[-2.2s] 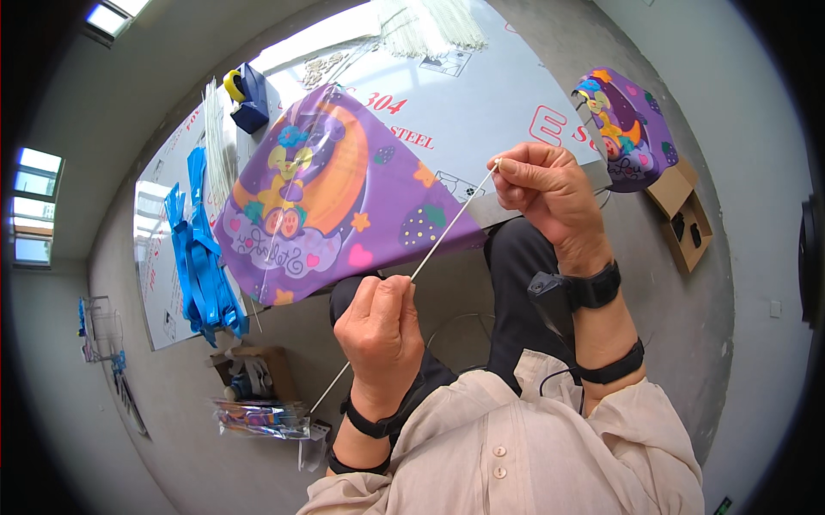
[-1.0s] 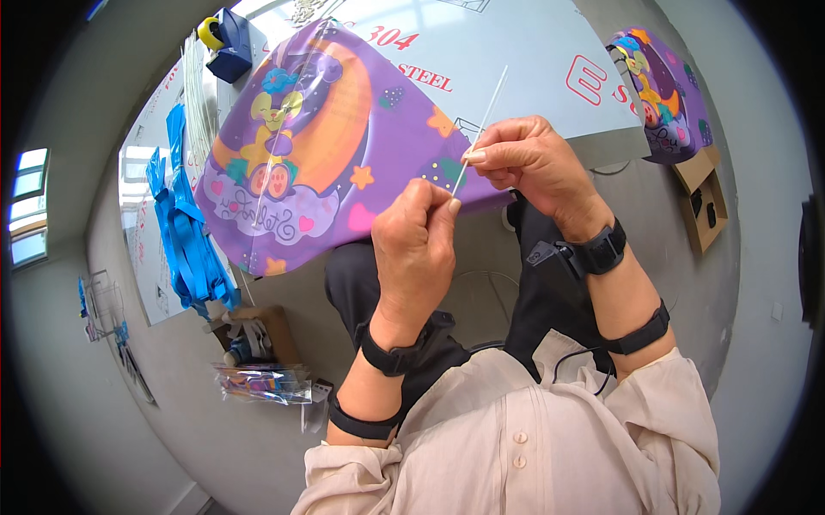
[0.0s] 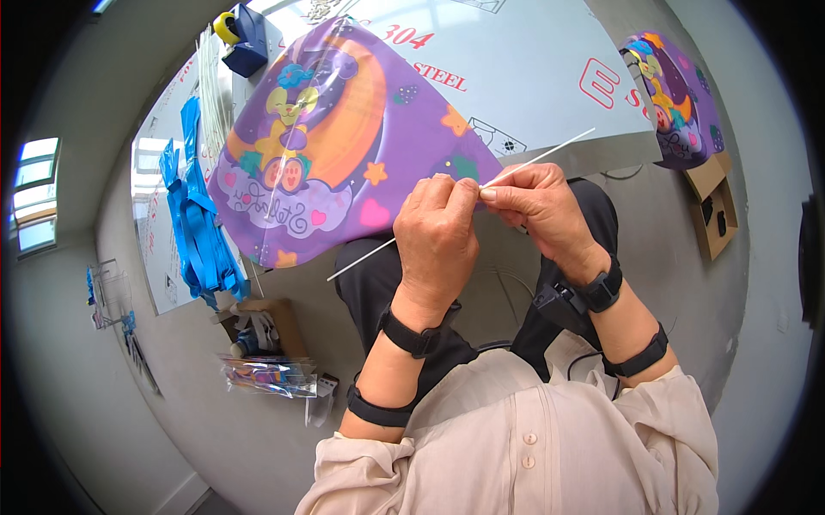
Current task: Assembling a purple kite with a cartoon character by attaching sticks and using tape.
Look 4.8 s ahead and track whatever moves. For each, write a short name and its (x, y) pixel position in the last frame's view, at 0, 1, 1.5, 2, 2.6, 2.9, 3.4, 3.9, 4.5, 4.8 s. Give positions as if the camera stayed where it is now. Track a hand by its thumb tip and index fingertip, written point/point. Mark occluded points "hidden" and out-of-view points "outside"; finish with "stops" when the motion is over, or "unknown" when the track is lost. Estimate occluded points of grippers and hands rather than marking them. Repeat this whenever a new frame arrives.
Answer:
purple cartoon kite sheet: (329, 139) (349, 100) (351, 142) (366, 139) (413, 115) stops
thin white kite rod: (470, 193) (326, 79) (342, 127) (388, 111) (444, 83) (457, 90) (459, 98) (435, 80) (445, 80) (449, 82)
small white rod connector: (485, 191) hidden hidden hidden hidden hidden hidden hidden hidden (448, 84)
left hand: (463, 197)/(470, 190) (340, 69)/(336, 72) (344, 124)/(339, 126) (386, 108)/(386, 105) (442, 83)/(450, 83) (452, 88)/(456, 88) (447, 100)/(455, 95) (424, 77)/(425, 74) (433, 77)/(432, 77) (437, 79)/(434, 80)
right hand: (486, 190)/(486, 198) (494, 120)/(502, 97) (522, 153)/(532, 145) (549, 109)/(555, 89) (499, 163)/(503, 135) (496, 146)/(501, 115) (484, 105)/(482, 92) (463, 85)/(456, 87) (453, 89)/(452, 76) (460, 79)/(461, 84)

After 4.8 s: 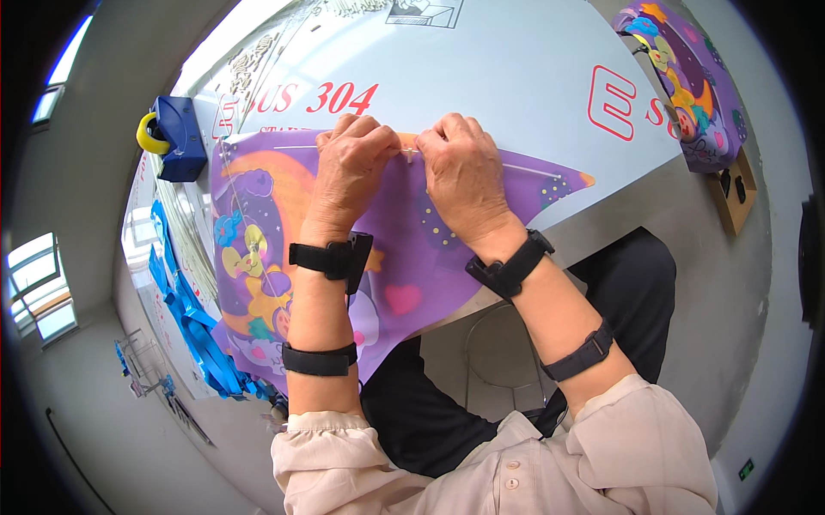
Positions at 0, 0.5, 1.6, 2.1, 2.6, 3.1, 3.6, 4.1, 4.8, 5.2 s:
right hand: (422, 146)/(426, 149) (410, 145)/(415, 145) (414, 145)/(414, 149) (412, 143)/(413, 149) (417, 140)/(418, 145) (421, 141)/(425, 142) (422, 142)/(427, 141) (419, 143)/(424, 142) (418, 143)/(422, 141) (405, 142)/(410, 142)

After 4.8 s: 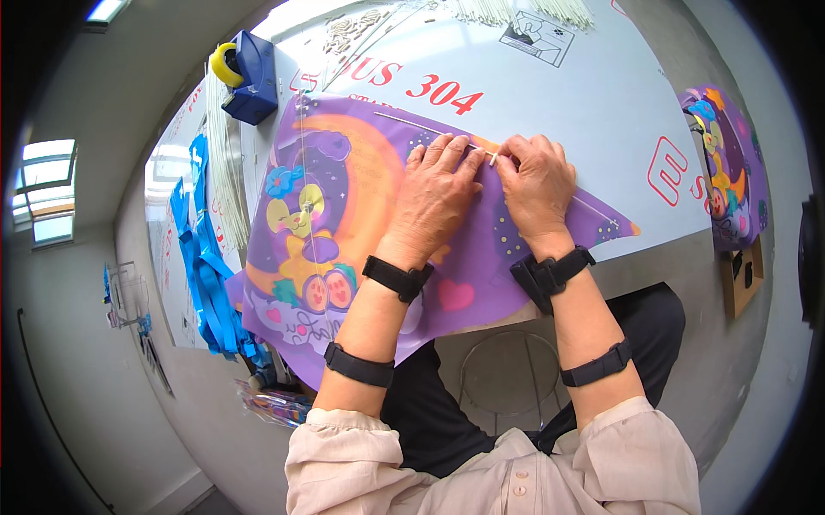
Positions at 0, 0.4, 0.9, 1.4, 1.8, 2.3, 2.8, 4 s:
left hand: (472, 185)/(479, 151) (462, 181)/(475, 148) (462, 171)/(475, 144) (473, 141)/(468, 141) (475, 149)/(469, 144) (476, 149)/(470, 143) (479, 146)/(474, 143) (239, 91)/(241, 90)
right hand: (504, 157)/(507, 156) (493, 152)/(497, 153) (499, 155)/(498, 155) (500, 154)/(501, 157) (496, 152)/(496, 155) (496, 153)/(496, 157) (512, 194)/(523, 160) (487, 211)/(518, 162)

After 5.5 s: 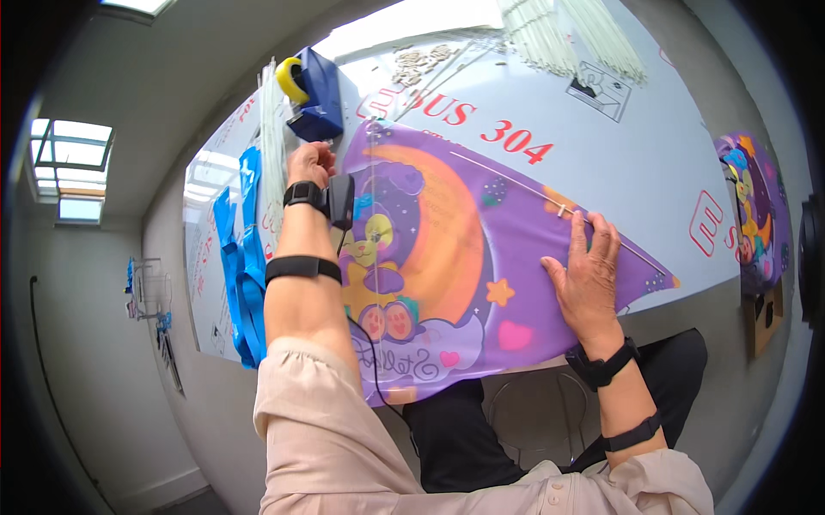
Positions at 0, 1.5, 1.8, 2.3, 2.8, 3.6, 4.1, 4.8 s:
left hand: (325, 141)/(325, 144) (543, 187)/(540, 192) (543, 190)/(534, 195) (536, 187)/(519, 189) (548, 201)/(529, 194) (539, 223)/(562, 189) unknown

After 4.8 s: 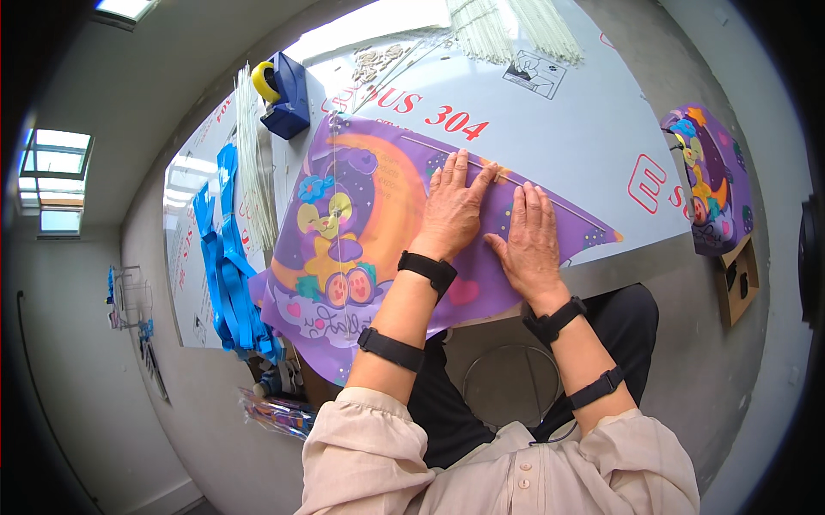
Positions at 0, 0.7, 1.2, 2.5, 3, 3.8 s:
left hand: (468, 195)/(492, 162) (234, 124)/(238, 126) (261, 107)/(259, 108) (275, 137)/(277, 137) (403, 128)/(401, 131) (592, 232)/(595, 227)
right hand: (490, 235)/(522, 189) (486, 238)/(516, 190) (498, 243)/(525, 192) (492, 239)/(521, 190) (490, 241)/(523, 192) (482, 225)/(501, 197)

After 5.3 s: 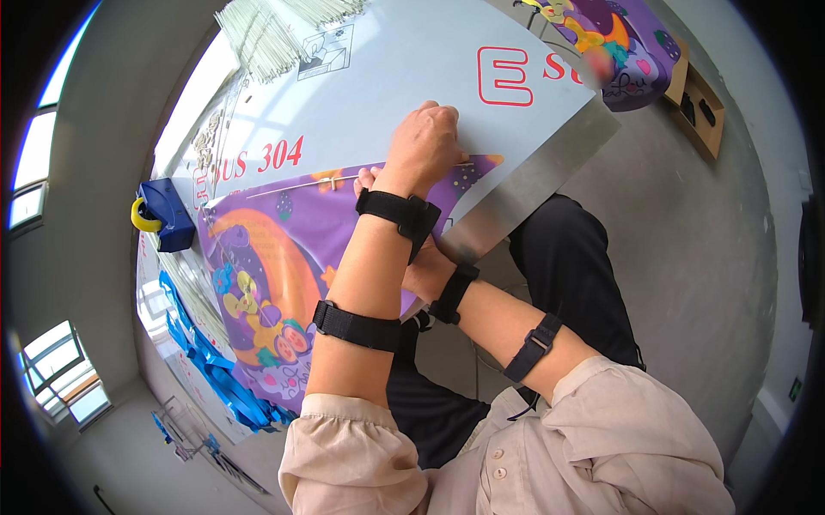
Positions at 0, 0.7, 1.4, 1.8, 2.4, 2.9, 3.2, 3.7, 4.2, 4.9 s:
purple cartoon kite sheet: (322, 257) (322, 257) (317, 264) (304, 277) stops
thin white kite rod: hidden hidden hidden hidden (222, 312) (198, 286) (206, 297) (220, 316) (234, 334) (234, 334)
strip of clear tape: hidden hidden hidden hidden hidden hidden hidden (165, 232) (160, 256) (161, 289)
left hand: (459, 160)/(447, 142) (217, 245)/(214, 256) (241, 362)/(243, 363) (231, 340)/(227, 339) (232, 341)/(232, 337) (184, 272)/(188, 271) (161, 232)/(164, 237) (161, 232)/(162, 235) (163, 266)/(164, 269) (158, 291)/(161, 293)
right hand: (354, 248)/(359, 190) (373, 237)/(369, 180) (359, 302)/(350, 286) (347, 334)/(335, 319) (316, 342)/(308, 324) (189, 253)/(198, 235) (290, 327)/(290, 311) (283, 316)/(283, 300) (288, 307)/(291, 295) (214, 283)/(215, 274)

